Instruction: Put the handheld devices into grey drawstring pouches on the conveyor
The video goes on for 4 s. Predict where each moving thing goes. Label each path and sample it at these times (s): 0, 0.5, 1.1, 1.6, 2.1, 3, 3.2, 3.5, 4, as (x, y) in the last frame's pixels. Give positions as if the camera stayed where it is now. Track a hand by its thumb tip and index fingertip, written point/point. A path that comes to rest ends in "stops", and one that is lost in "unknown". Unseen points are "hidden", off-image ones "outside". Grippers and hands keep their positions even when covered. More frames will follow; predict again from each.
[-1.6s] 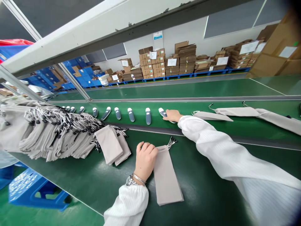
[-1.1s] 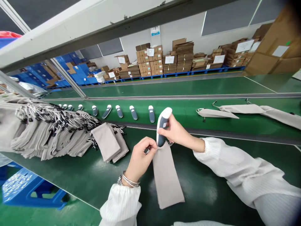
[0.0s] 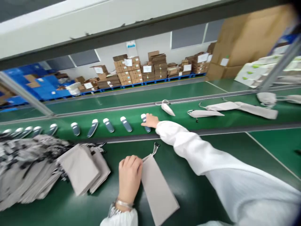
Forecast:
grey drawstring pouch: (159, 188) (165, 167) (180, 118) (221, 117) stops
grey drawstring pouch: hidden hidden (157, 173) (157, 182) (149, 188) (161, 121) stops
grey drawstring pouch: hidden hidden hidden hidden (162, 195) (148, 184) (150, 188) (138, 200) (135, 182)
blue and white handheld device: (146, 122) (141, 139) hidden hidden hidden hidden hidden hidden hidden
blue and white handheld device: (126, 124) (126, 124) (126, 124) (141, 122) hidden hidden hidden hidden hidden
blue and white handheld device: (109, 125) (109, 125) (109, 125) (109, 125) (109, 125) (140, 122) (140, 124) (141, 140) hidden
right hand: (142, 124)/(146, 118) (134, 143)/(137, 134) (161, 96)/(162, 87) (137, 126)/(140, 121) (150, 148)/(149, 147) (136, 126)/(139, 122) (133, 129)/(138, 123) (134, 148)/(140, 134) (147, 143)/(148, 140)

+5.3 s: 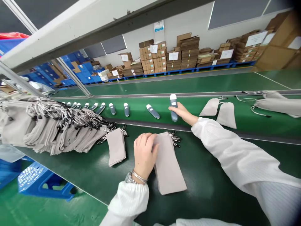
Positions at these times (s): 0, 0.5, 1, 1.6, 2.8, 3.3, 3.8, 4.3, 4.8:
grey drawstring pouch: (168, 163) (169, 166) (173, 164) (167, 155) outside stops
grey drawstring pouch: hidden hidden hidden (172, 189) (167, 164) (167, 160) (200, 116) outside outside
blue and white handheld device: (153, 111) (153, 111) (153, 111) (153, 111) (175, 114) hidden hidden hidden hidden
blue and white handheld device: (127, 109) (127, 109) (127, 109) (127, 109) (127, 109) (127, 109) (127, 109) (168, 115) (163, 118)
left hand: (154, 144)/(156, 138) (156, 141)/(157, 145) (152, 136)/(152, 134) (136, 127)/(136, 133) (153, 138)/(155, 143) (155, 134)/(153, 137) (153, 140)/(154, 136) (153, 141)/(154, 144) (156, 145)/(156, 145)

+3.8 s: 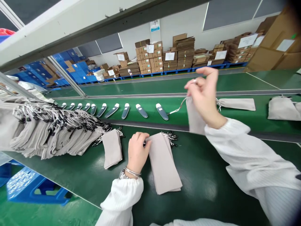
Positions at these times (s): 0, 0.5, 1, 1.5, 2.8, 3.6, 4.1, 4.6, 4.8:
grey drawstring pouch: (195, 116) (294, 105) stops
grey drawstring pouch: (165, 163) (166, 165) (166, 167) (170, 166) (184, 160) (241, 99) stops
grey drawstring pouch: hidden hidden hidden hidden (173, 183) (166, 166) (169, 169) (182, 152) (207, 120)
blue and white handheld device: (162, 112) (164, 115) (160, 118) (157, 124) hidden hidden hidden hidden hidden
blue and white handheld device: (142, 111) (142, 111) (142, 111) (142, 111) (142, 111) (142, 111) (178, 110) hidden hidden
left hand: (149, 141)/(150, 137) (149, 142)/(151, 145) (153, 146)/(152, 146) (160, 139)/(157, 140) (166, 103)/(159, 109) (150, 143)/(151, 142) (156, 144)/(154, 148) (152, 135)/(149, 131) (153, 143)/(154, 139)
right hand: (188, 88)/(191, 76) (163, 110)/(163, 110) (161, 121)/(163, 119) (157, 126)/(153, 117) (149, 137)/(152, 141) (202, 103)/(206, 101) (186, 100)/(184, 99) (200, 111)/(201, 110) (218, 86)/(225, 77)

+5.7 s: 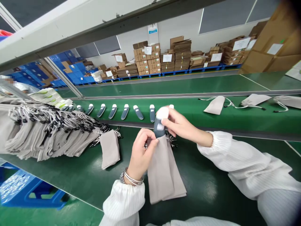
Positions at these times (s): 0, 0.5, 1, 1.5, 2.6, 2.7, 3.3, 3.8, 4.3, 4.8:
grey drawstring pouch: (160, 169) (198, 116) (253, 106) stops
grey drawstring pouch: hidden (167, 168) (168, 169) (167, 171) (295, 94) stops
grey drawstring pouch: hidden hidden hidden hidden (172, 170) (173, 173) (191, 155) (279, 107) stops
grey drawstring pouch: hidden hidden hidden hidden hidden hidden (169, 168) (169, 164) (170, 165) (191, 148)
blue and white handheld device: (171, 107) (171, 107) (178, 113) (159, 133) hidden hidden hidden hidden hidden hidden
blue and white handheld device: (152, 113) (152, 113) (152, 113) (152, 113) (184, 105) (182, 105) hidden hidden hidden hidden
blue and white handheld device: (138, 112) (138, 112) (138, 112) (138, 112) (138, 112) (138, 112) (138, 112) (185, 114) (176, 115) hidden
left hand: (155, 139)/(155, 142) (151, 141)/(151, 137) (150, 146)/(150, 144) (159, 141)/(156, 144) (157, 145)/(155, 148) (160, 145)/(158, 149) (154, 134)/(151, 131) (155, 141)/(157, 143) (163, 141)/(162, 144) (152, 132)/(151, 131)
right hand: (159, 121)/(159, 116) (218, 87)/(221, 81) (176, 106)/(180, 104) (160, 132)/(159, 132) (181, 100)/(182, 100) (180, 99)/(183, 95) (203, 117)/(202, 117) (182, 111)/(184, 105) (173, 108)/(177, 102) (207, 108)/(209, 107)

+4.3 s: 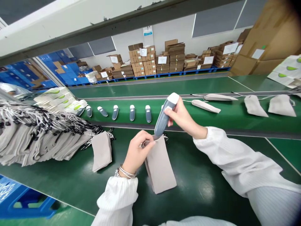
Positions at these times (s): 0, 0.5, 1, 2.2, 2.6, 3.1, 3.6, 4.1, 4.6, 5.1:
grey drawstring pouch: (160, 164) (178, 148) (251, 101) stops
grey drawstring pouch: hidden (159, 164) (162, 164) (208, 114) (238, 105) stops
grey drawstring pouch: hidden hidden hidden (161, 162) (162, 163) (155, 166) (204, 124) (223, 104) stops
grey drawstring pouch: hidden hidden hidden hidden hidden (172, 173) (165, 159) (164, 163) (170, 160) (209, 100)
blue and white handheld device: (122, 112) (122, 112) (179, 114) hidden hidden hidden hidden hidden hidden hidden
blue and white handheld device: (148, 114) (148, 114) (148, 114) (148, 114) (177, 113) hidden hidden hidden hidden hidden
blue and white handheld device: (132, 113) (132, 113) (132, 113) (132, 113) (132, 113) (132, 113) (132, 113) (172, 108) hidden hidden
left hand: (154, 141)/(153, 144) (143, 133)/(142, 132) (149, 142)/(150, 146) (145, 144)/(146, 143) (147, 145)/(146, 148) (150, 136)/(146, 138) (147, 143)/(147, 142) (149, 142)/(150, 144) (146, 132)/(142, 135) (150, 143)/(151, 142)
right hand: (163, 109)/(168, 103) (193, 109)/(196, 108) (174, 110)/(180, 107) (197, 93)/(203, 81) (171, 111)/(175, 108) (162, 134)/(161, 132) (189, 97)/(194, 84) (166, 105)/(170, 103) (178, 126)/(179, 127) (174, 102)/(176, 92)

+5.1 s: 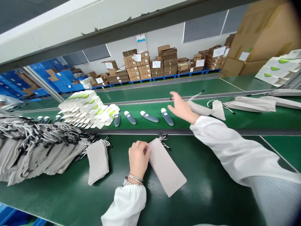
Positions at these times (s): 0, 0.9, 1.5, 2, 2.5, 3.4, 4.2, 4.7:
grey drawstring pouch: (166, 167) (159, 176) (207, 114) stops
grey drawstring pouch: hidden (177, 174) (173, 162) (173, 164) (170, 168) (214, 112) stops
grey drawstring pouch: hidden hidden hidden hidden hidden (171, 165) (176, 147) (198, 115)
blue and white handheld device: (149, 117) (149, 117) (149, 117) (169, 111) (162, 135) hidden hidden hidden
blue and white handheld device: (130, 117) (130, 117) (130, 117) (130, 117) (130, 117) (169, 116) hidden hidden
blue and white handheld device: (117, 119) (117, 119) (117, 119) (117, 119) (117, 119) (117, 119) (117, 119) (169, 118)
left hand: (148, 149)/(149, 148) (151, 142)/(150, 145) (151, 148)/(153, 150) (155, 147)/(154, 149) (161, 142)/(157, 144) (150, 149)/(152, 151) (144, 135)/(142, 137) (152, 149)/(155, 148)
right hand: (169, 106)/(171, 96) (163, 139)/(162, 138) (169, 109)/(170, 98) (162, 107)/(166, 106) (162, 136)/(162, 131) (165, 118)/(168, 115) (191, 116)/(192, 118) (166, 116)/(169, 109)

